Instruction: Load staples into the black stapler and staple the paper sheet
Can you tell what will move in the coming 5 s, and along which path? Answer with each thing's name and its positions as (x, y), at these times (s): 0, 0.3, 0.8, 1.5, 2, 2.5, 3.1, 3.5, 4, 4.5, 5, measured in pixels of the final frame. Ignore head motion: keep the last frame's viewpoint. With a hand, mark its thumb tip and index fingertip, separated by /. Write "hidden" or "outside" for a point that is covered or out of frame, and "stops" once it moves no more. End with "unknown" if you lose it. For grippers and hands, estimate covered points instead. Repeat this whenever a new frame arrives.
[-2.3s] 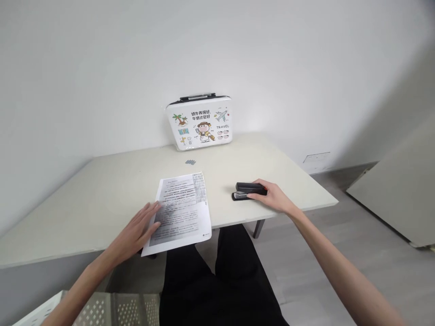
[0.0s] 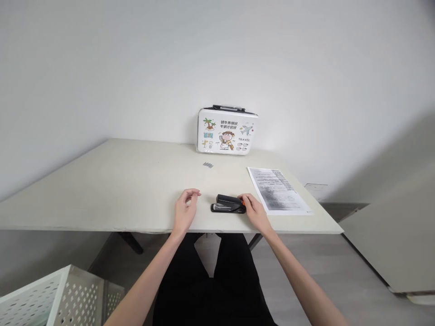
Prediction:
black stapler: (229, 205) (229, 204) (231, 205) (230, 208) (245, 200) (233, 189) (205, 173) (193, 167) (197, 165) stops
silver staple strip: hidden hidden hidden hidden hidden hidden hidden hidden (202, 199) (228, 199) (298, 188)
left hand: (196, 193)/(199, 194) (198, 194)/(200, 194) (197, 189)/(202, 190) (205, 193)/(212, 191) (216, 200)/(217, 191) (204, 196)/(204, 191) (181, 193)/(179, 191) (180, 195)/(179, 191) (195, 184)/(201, 177) (217, 181)/(228, 183) (197, 191)/(198, 197)
right hand: (244, 196)/(238, 200) (242, 197)/(237, 201) (236, 209)/(236, 204) (240, 212)/(230, 213) (247, 206)/(250, 199) (234, 193)/(237, 190) (206, 175)/(210, 173) (196, 170)/(200, 163) (209, 197)/(212, 186) (231, 202)/(230, 199) (297, 190)/(297, 191)

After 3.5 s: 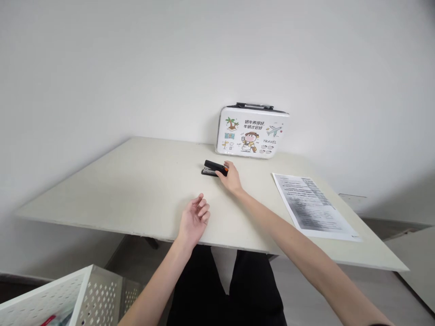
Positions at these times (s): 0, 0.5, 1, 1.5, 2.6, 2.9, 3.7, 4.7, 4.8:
printed paper sheet: (311, 205) (311, 205) (311, 205) (311, 205) (303, 202) (265, 218) (206, 215) (204, 209) (204, 209)
silver staple strip: hidden (226, 210) (256, 213) (340, 202) (346, 205) stops
left hand: (201, 200)/(200, 197) (219, 190)/(225, 183) (245, 189)/(258, 193) (220, 198)/(220, 203) (223, 199)/(221, 204) (221, 200)/(220, 202) (200, 204)/(201, 191) (198, 179)/(197, 172) (207, 171)/(206, 162)
right hand: (217, 172)/(221, 164) (236, 208)/(239, 195) (260, 216)/(259, 212) (340, 205)/(340, 206) (324, 224)/(318, 215) (283, 240)/(279, 227) (273, 212)/(263, 214) (276, 211)/(269, 216) (276, 210)/(269, 216)

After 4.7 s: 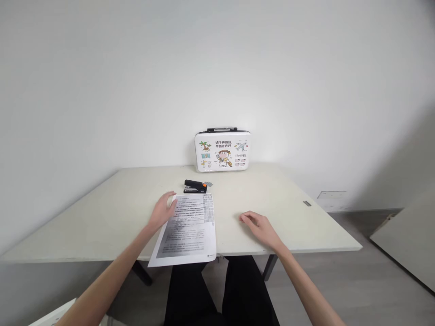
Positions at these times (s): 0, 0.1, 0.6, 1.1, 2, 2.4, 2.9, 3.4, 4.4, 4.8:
black stapler: (195, 187) (195, 187) (198, 184) (237, 202) (246, 216) (244, 215) (245, 216) (245, 210) stops
silver staple strip: hidden hidden hidden hidden hidden hidden hidden (211, 182) (224, 186) (217, 195)
left hand: (178, 198)/(178, 192) (186, 190)/(186, 183) (196, 186)/(195, 183) (230, 204)/(229, 198) (237, 220)/(232, 220) (234, 220)/(230, 220) (223, 216)/(221, 215) (211, 185)/(212, 185) (224, 185)/(222, 188) (218, 195)/(220, 199)
right hand: (242, 215)/(240, 221) (242, 215)/(241, 221) (244, 212)/(241, 219) (256, 203)/(252, 204) (259, 204)/(252, 206) stops

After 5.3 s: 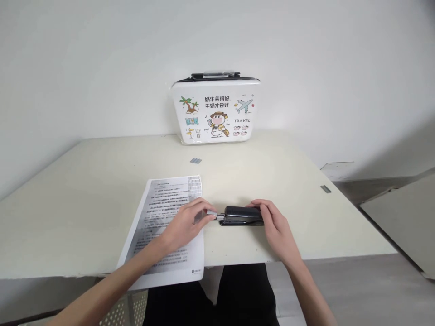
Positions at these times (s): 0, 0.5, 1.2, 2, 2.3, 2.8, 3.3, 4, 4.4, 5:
black stapler: (242, 216) (243, 216) (242, 215) (238, 219) (238, 220) (238, 223) (238, 222) (229, 223) stops
printed paper sheet: (166, 228) (166, 228) (166, 228) (166, 228) (166, 228) (174, 229) (188, 233) (195, 231) stops
left hand: (215, 215)/(217, 215) (218, 219)/(218, 217) (207, 221)/(208, 218) (231, 226)/(216, 211) (220, 229)/(204, 221) (177, 278)/(190, 247) (175, 281)/(211, 266) (227, 238)/(227, 206) (232, 240)/(228, 205) (231, 238)/(227, 205)
right hand: (262, 205)/(251, 204) (262, 205)/(251, 202) (261, 205)/(251, 206) (239, 224)/(241, 213) (238, 225)/(242, 215) (238, 227)/(241, 218) (237, 228)/(240, 218) (226, 201)/(223, 203) (223, 205)/(219, 201) (225, 206)/(220, 200)

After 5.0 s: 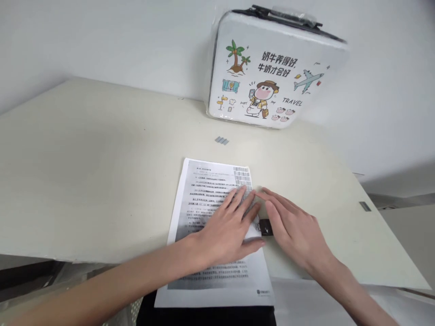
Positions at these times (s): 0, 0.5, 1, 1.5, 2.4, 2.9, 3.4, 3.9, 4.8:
right hand: (269, 205)/(254, 194) (261, 209)/(249, 191) (272, 205)/(254, 192) (274, 205)/(255, 193) (277, 205)/(256, 194) (272, 207)/(255, 195) (269, 211)/(253, 194) (261, 211)/(250, 193) (275, 206)/(254, 196)

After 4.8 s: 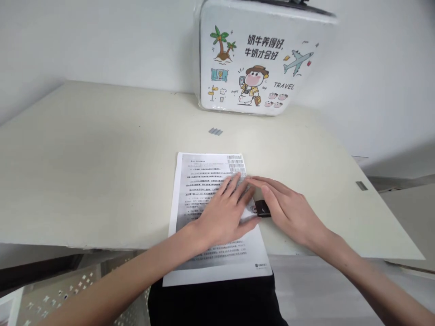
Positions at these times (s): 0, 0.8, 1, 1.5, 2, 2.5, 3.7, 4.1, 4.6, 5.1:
black stapler: (263, 208) (263, 207) (263, 207) (285, 203) (297, 205) (297, 203) (285, 229) (311, 232) (318, 203) (261, 157)
printed paper sheet: (213, 214) (216, 216) (215, 217) (205, 216) (193, 211) stops
silver staple strip: hidden hidden hidden hidden hidden (261, 199) hidden (220, 199) hidden hidden
left hand: (263, 222)/(258, 189) (265, 223)/(257, 188) (264, 223)/(257, 188) (240, 221)/(239, 183) (234, 214)/(241, 186) (270, 207)/(271, 193) (229, 178)/(245, 181) (220, 183)/(231, 186) (269, 199)/(270, 173) (189, 192)/(195, 175)
right hand: (264, 189)/(246, 182) (264, 190)/(246, 181) (266, 192)/(248, 182) (293, 211)/(289, 197) (331, 205)/(314, 198) (331, 204)/(313, 201) (313, 240)/(301, 252) (345, 245)/(337, 258) (330, 221)/(347, 215) (270, 164)/(275, 156)

